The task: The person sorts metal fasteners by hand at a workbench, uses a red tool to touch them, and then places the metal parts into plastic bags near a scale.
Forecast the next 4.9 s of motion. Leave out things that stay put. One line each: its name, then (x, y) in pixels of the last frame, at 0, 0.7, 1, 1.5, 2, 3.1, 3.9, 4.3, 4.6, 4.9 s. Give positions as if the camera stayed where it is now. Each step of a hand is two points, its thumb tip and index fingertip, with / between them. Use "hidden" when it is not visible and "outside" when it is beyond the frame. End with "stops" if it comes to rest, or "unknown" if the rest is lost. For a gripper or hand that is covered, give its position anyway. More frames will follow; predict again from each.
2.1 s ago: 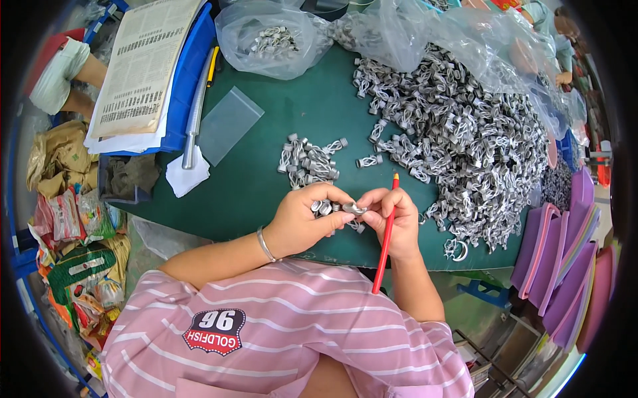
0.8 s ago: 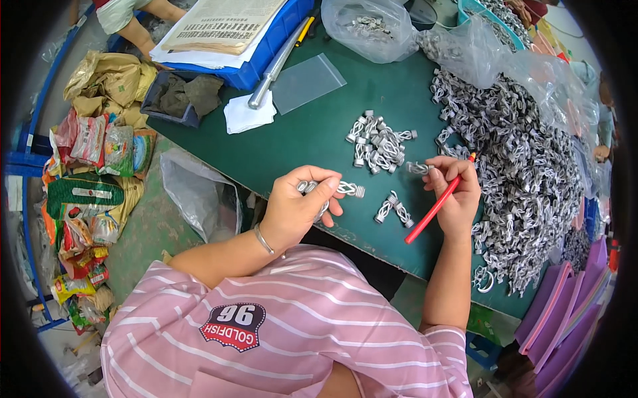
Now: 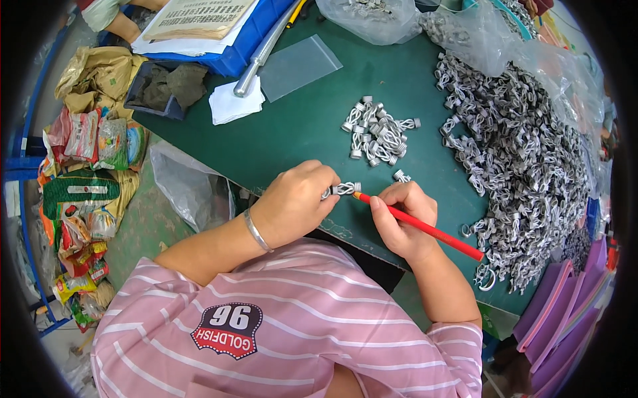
red pencil with yellow tip: (420, 226) (390, 218) (448, 216) (420, 210) (440, 219) (411, 237) (415, 265) (411, 259) (408, 262) (413, 268)
handful of metal fasteners: (325, 194) (312, 184) (334, 168) (348, 113) (358, 188) (188, 201) hidden hidden hidden hidden
silver metal fastener: (346, 188) (350, 186) (383, 146) hidden hidden hidden hidden hidden hidden hidden
silver metal fastener: (401, 177) (401, 177) (401, 177) (403, 181) (394, 193) hidden hidden hidden hidden hidden
silver metal fastener: (403, 211) (403, 211) (403, 211) (403, 211) hidden (401, 211) (384, 222) (389, 222) (392, 214) (355, 220)
left hand: (334, 197)/(335, 185) (340, 191)/(336, 192) (362, 133)/(363, 143) (373, 83)/(373, 83) (390, 198)/(397, 181) (188, 184)/(195, 179) (366, 225)/(377, 208) (366, 230)/(378, 214) (369, 215)/(379, 204) (363, 195)/(379, 201)
right hand: (372, 200)/(388, 206) (366, 198)/(374, 186) (433, 177)/(431, 176) (411, 194)/(425, 184) (410, 194)/(427, 190) (409, 219)/(416, 218) (397, 235)/(419, 234) (394, 228)/(420, 231) (391, 231)/(420, 237) (391, 231)/(417, 237)

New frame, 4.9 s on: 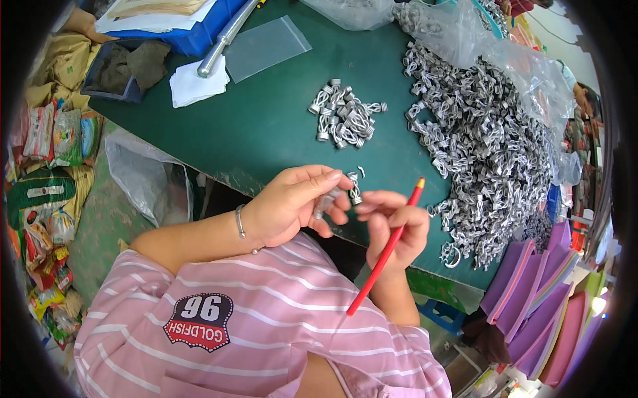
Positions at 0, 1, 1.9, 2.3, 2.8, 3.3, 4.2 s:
red pencil with yellow tip: (387, 249) (393, 231) (369, 197) (406, 202) (405, 209) (374, 198) (372, 220)
silver metal fastener: (325, 204) (305, 167) hidden hidden hidden hidden hidden
silver metal fastener: (354, 188) (334, 184) (307, 156) (316, 163) (320, 161) (282, 148) (301, 157)
silver metal fastener: hidden hidden (347, 166) (356, 175) (362, 170) (288, 180) (300, 190)
left hand: (333, 179)/(348, 185) (331, 171)/(344, 162) (334, 164)/(333, 159) (341, 179)/(350, 160) (347, 177)/(355, 158) (306, 153)/(310, 156) (329, 161)/(330, 164)
right hand: (362, 213)/(389, 219) (361, 198)/(389, 199) (355, 171)/(378, 175) (376, 169)/(389, 170) (373, 185)/(408, 185) (368, 171)/(386, 176) (351, 192)/(374, 200)

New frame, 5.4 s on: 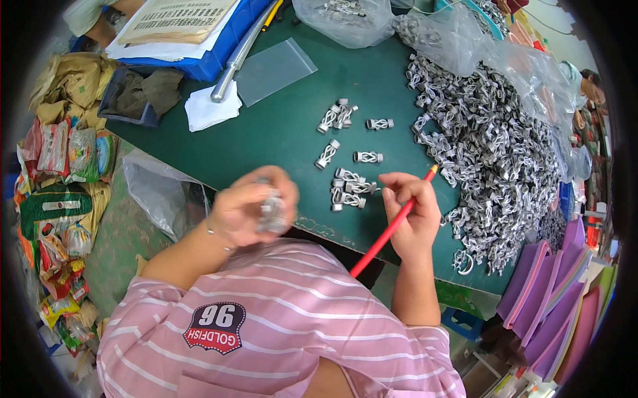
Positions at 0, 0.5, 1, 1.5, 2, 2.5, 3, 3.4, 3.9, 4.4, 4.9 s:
red pencil with yellow tip: (395, 223) (385, 215) (381, 238) (370, 251) (378, 230) (398, 243) (389, 247) (388, 234) (379, 226) (393, 237) (363, 219)
silver metal fastener: (272, 211) (172, 210) hidden hidden hidden hidden hidden hidden hidden hidden hidden
silver metal fastener: (363, 187) (367, 193) (347, 213) (346, 216) (311, 197) (317, 211) (317, 211) (302, 213) hidden hidden hidden
silver metal fastener: hidden hidden hidden (349, 196) (358, 199) (355, 216) (355, 214) (316, 209) hidden hidden hidden
silver metal fastener: hidden hidden hidden (333, 186) (333, 186) (333, 186) (333, 186) (343, 189) (355, 193) (353, 207) (323, 190)
left hand: (263, 187)/(279, 192) (164, 197)/(171, 200) (318, 227)/(327, 206) (334, 203)/(348, 199) (332, 199)/(335, 192) (338, 224)/(343, 205) (340, 225)/(347, 204) (326, 190)/(339, 186) (336, 196)/(340, 189) (341, 214)/(344, 194) (311, 182)/(324, 175)
right hand: (384, 195)/(399, 200) (378, 198)/(390, 197) (363, 215)/(385, 214) (347, 229)/(377, 234) (363, 209)/(382, 215) (370, 218)/(386, 217) (363, 226)/(391, 221) (370, 202)/(390, 211) (360, 198)/(382, 210) (370, 209)/(390, 208) (356, 199)/(369, 201)

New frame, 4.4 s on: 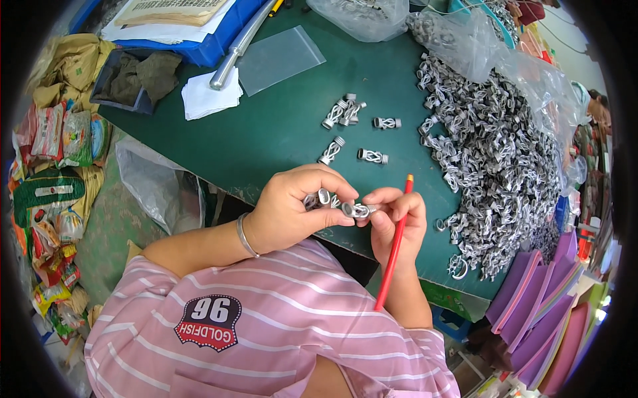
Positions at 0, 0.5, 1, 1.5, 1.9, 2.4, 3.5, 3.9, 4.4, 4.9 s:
red pencil with yellow tip: (396, 243) (366, 221) (382, 233) (380, 243) (395, 224) (406, 198) (364, 179) (350, 178) (575, 187) (489, 212)
silver metal fastener: (359, 211) (329, 191) hidden hidden hidden hidden hidden hidden hidden hidden
silver metal fastener: hidden hidden (362, 199) (350, 216) (297, 203) (171, 199) hidden hidden hidden hidden
silver metal fastener: (373, 156) (373, 156) (373, 156) (373, 156) (373, 156) (379, 158) (290, 162) (322, 151) hidden hidden
left hand: (345, 216)/(350, 196) (316, 181)/(329, 174) (330, 190)/(334, 188) (343, 229)/(347, 207) (292, 182)/(311, 180) (165, 188)/(170, 184) (293, 145)/(311, 143) (324, 132)/(336, 130) (327, 137)/(335, 135) (329, 179)/(322, 151)
right hand: (374, 213)/(395, 212) (360, 200)/(374, 204) (370, 202)/(392, 212) (360, 221)/(383, 218) (382, 192)/(402, 197) (393, 168)/(406, 173) (361, 154)/(372, 159) (335, 172)/(351, 163) (581, 181)/(581, 192) (498, 164)/(500, 168)

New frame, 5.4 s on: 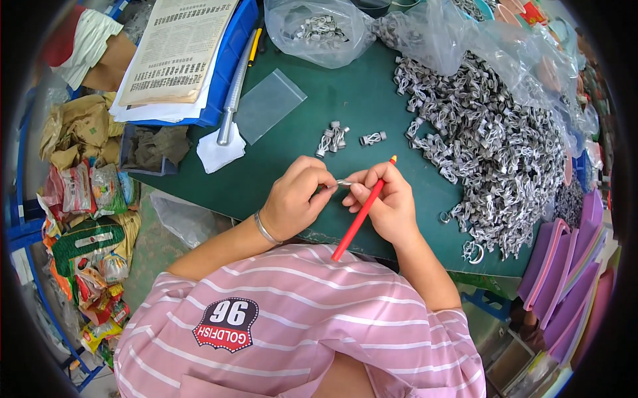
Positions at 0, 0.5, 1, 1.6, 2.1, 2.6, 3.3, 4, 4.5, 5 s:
red pencil with yellow tip: (364, 210) (381, 220) (376, 225) (372, 164) (350, 172) (336, 192) (350, 188) (358, 187) (371, 184) (373, 187)
silver metal fastener: (344, 183) (355, 198) (354, 197) (323, 187) (309, 184) hidden hidden hidden hidden hidden
silver metal fastener: (373, 138) (373, 138) (373, 138) (347, 148) (325, 156) (317, 175) (312, 171) hidden hidden (338, 163)
left hand: (333, 188)/(329, 177) (344, 206)/(348, 187) (338, 191)/(347, 188) (316, 175)/(331, 170) (313, 182)/(316, 164) (320, 175)/(325, 161) (307, 158)/(314, 158) (328, 168)/(334, 168) (329, 168)/(332, 169) (330, 166)/(335, 157)
right hand: (356, 184)/(367, 186) (362, 199)/(382, 195) (351, 211)/(385, 209) (369, 155)/(379, 149) (336, 166)/(337, 152) (326, 185)/(326, 178) (329, 178)/(337, 168) (339, 176)/(352, 171) (352, 164)/(362, 161) (360, 170)/(376, 169)

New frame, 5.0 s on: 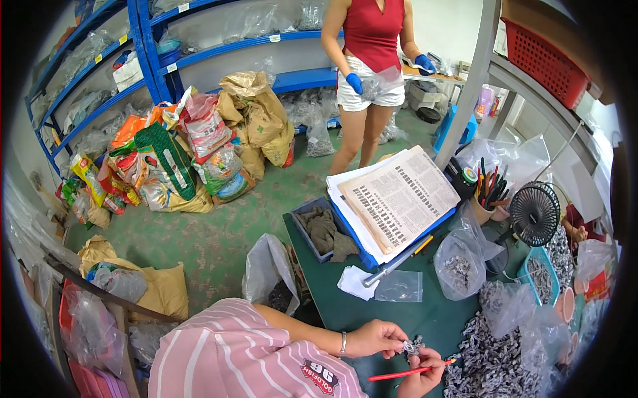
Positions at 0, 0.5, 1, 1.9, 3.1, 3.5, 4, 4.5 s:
red pencil with yellow tip: (412, 371) (427, 375) (413, 388) (454, 395) (427, 391) (408, 377) (398, 391) (402, 393)
silver metal fastener: (408, 346) (385, 350) (327, 323) (259, 279) hidden hidden hidden hidden
silver metal fastener: hidden hidden hidden (412, 359) (412, 359) (414, 360) (398, 367) (402, 370)
left hand: (403, 345)/(407, 342) (403, 344)/(405, 350) (402, 356)/(403, 362) (266, 268)/(266, 272) (266, 295)/(268, 297) (270, 290)/(271, 289) (385, 368)/(399, 357) (392, 363)/(399, 362)
right hand: (414, 358)/(422, 363) (426, 354)/(431, 354) (413, 368)/(414, 363) (454, 375)/(449, 377) (437, 368)/(440, 371) (413, 370)/(420, 371) (401, 376)/(408, 382) (397, 376)/(415, 387)

